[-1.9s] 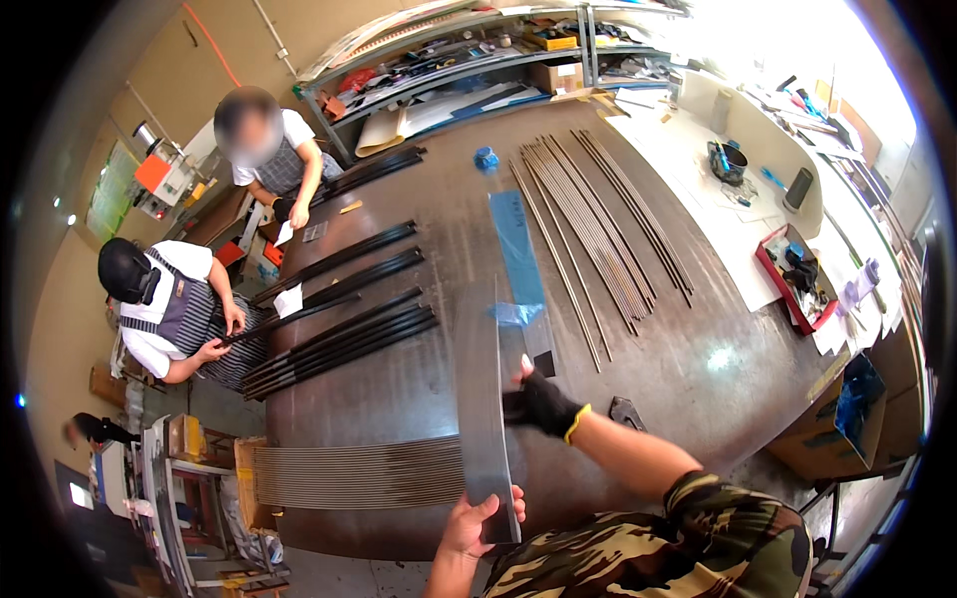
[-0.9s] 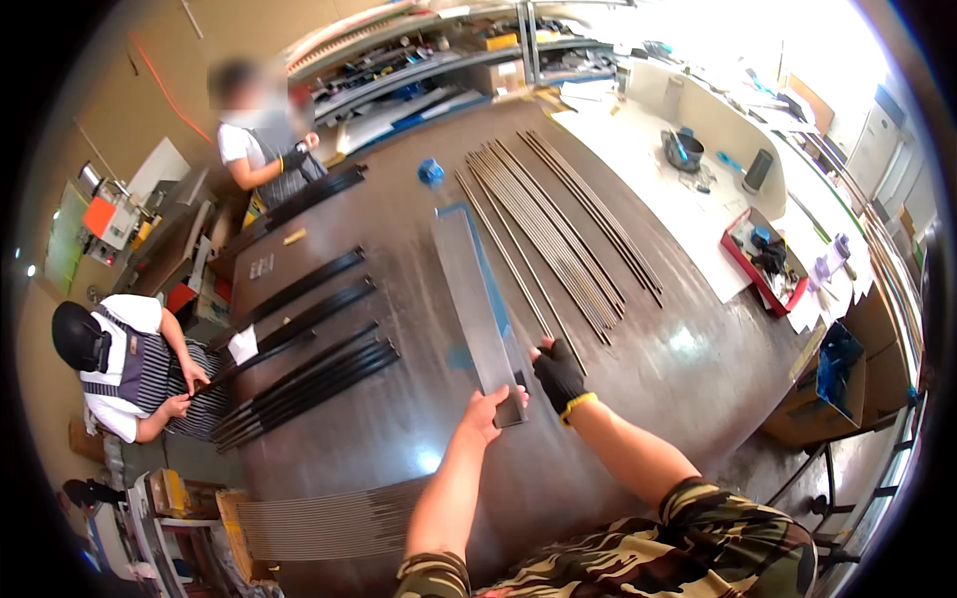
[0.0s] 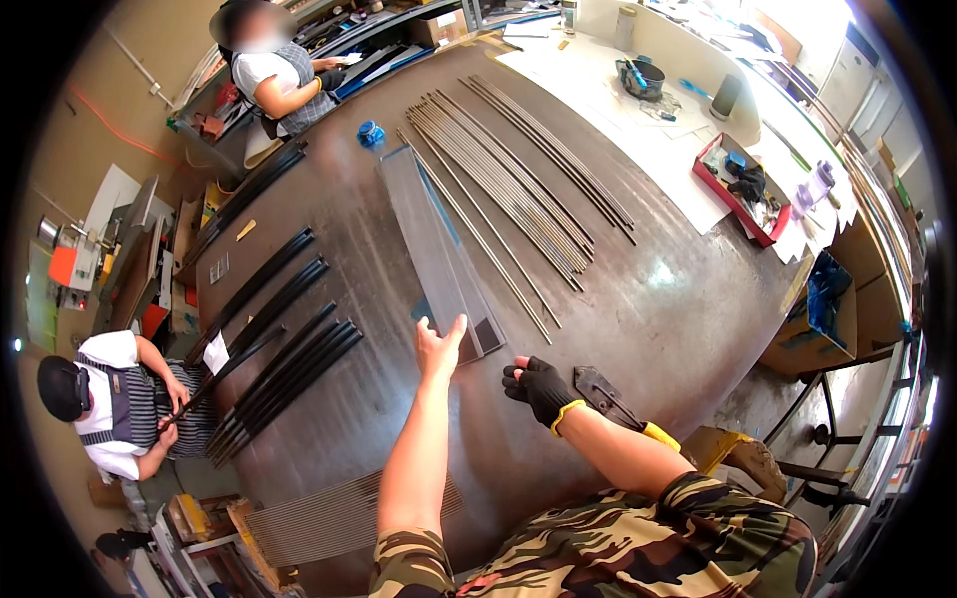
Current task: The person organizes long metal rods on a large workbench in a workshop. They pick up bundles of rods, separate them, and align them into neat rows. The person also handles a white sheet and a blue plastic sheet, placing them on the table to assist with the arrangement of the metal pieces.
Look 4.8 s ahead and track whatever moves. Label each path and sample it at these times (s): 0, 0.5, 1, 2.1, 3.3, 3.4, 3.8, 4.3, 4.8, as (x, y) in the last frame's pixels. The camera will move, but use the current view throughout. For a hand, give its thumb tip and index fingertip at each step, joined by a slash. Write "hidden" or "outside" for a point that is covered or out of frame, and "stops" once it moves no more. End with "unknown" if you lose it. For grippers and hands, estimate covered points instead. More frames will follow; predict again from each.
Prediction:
long grey sheet strip: hidden (431, 234) (430, 242) (445, 328) (388, 561) (392, 559) (387, 568) (381, 575) (390, 549)
left hand: (464, 319)/(423, 318) (490, 326)/(445, 321) (460, 320)/(445, 317) (523, 433)/(482, 437) (357, 583)/(347, 590) (365, 581)/(340, 585) (363, 566)/(348, 559) (342, 585)/(335, 574) (371, 578)/(354, 563)
right hand: (515, 370)/(515, 359) (487, 353)/(484, 332) (481, 362)/(482, 342) (468, 360)/(458, 376) (494, 530)/(482, 516) (493, 525)/(479, 512) (491, 521)/(481, 511) (503, 515)/(505, 510) (488, 494)/(500, 484)

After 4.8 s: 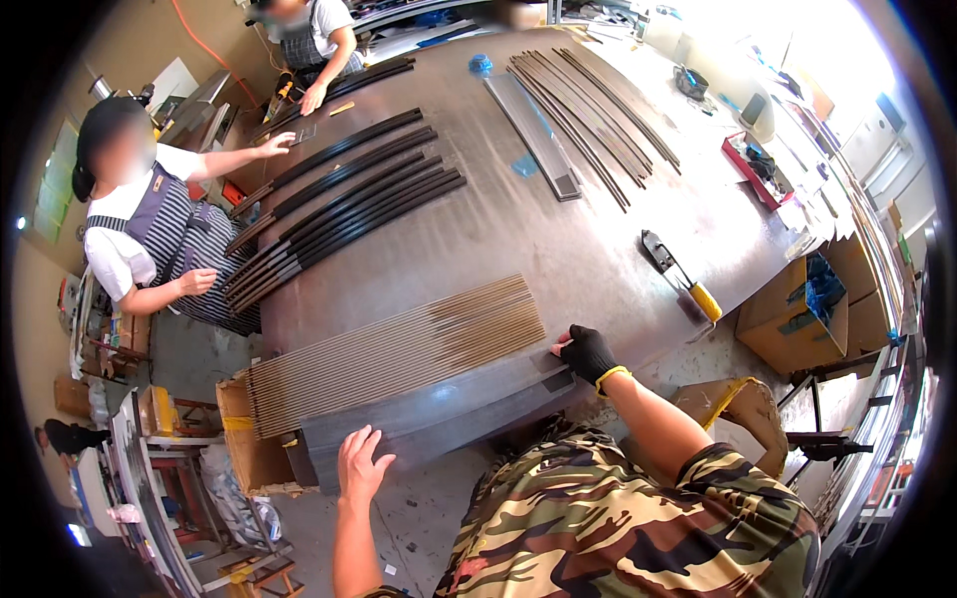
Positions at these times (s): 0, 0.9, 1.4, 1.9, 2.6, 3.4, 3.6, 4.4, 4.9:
left hand: (392, 459)/(378, 434) (382, 452)/(372, 434) (407, 429)/(392, 415) (484, 395)/(472, 385) (440, 336)/(430, 321) (438, 321)/(427, 310) (438, 321)/(426, 309) (454, 325)/(424, 303) (472, 327)/(439, 300)
right hand: (552, 351)/(563, 345) (553, 355)/(555, 350) (561, 294)/(555, 291) (548, 286)/(532, 294) (536, 265)/(529, 273) (537, 262)/(531, 270) (538, 264)/(532, 273) (546, 289)/(546, 299) (552, 301)/(551, 312)

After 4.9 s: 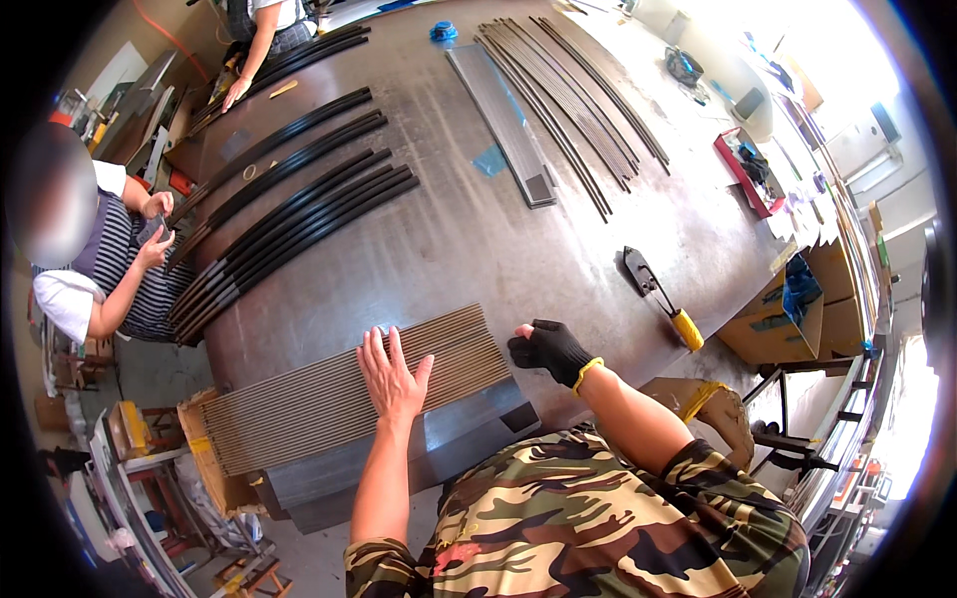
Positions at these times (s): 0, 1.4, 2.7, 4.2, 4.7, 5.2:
right hand: (519, 329)/(517, 340) (495, 288)/(494, 296) (496, 299)/(499, 310) (510, 324)/(510, 335) (518, 338)/(517, 350) (520, 341)/(516, 350)

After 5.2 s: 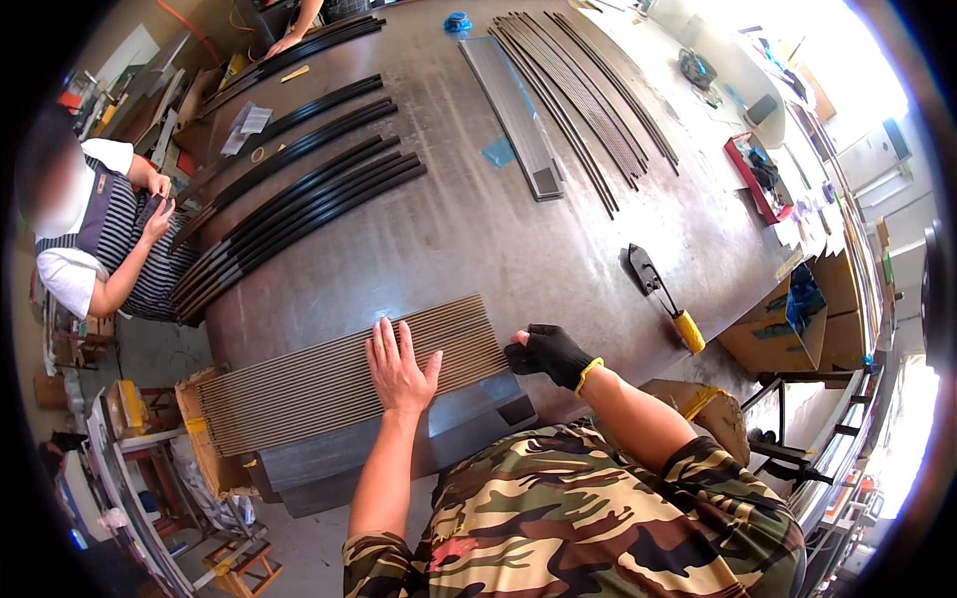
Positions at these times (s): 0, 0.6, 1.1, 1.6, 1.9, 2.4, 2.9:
right hand: (520, 333)/(516, 342) (517, 331)/(515, 341) (519, 339)/(521, 351) (519, 344)/(517, 356) (520, 335)/(517, 345) (510, 298)/(508, 308) (496, 277)/(497, 289)

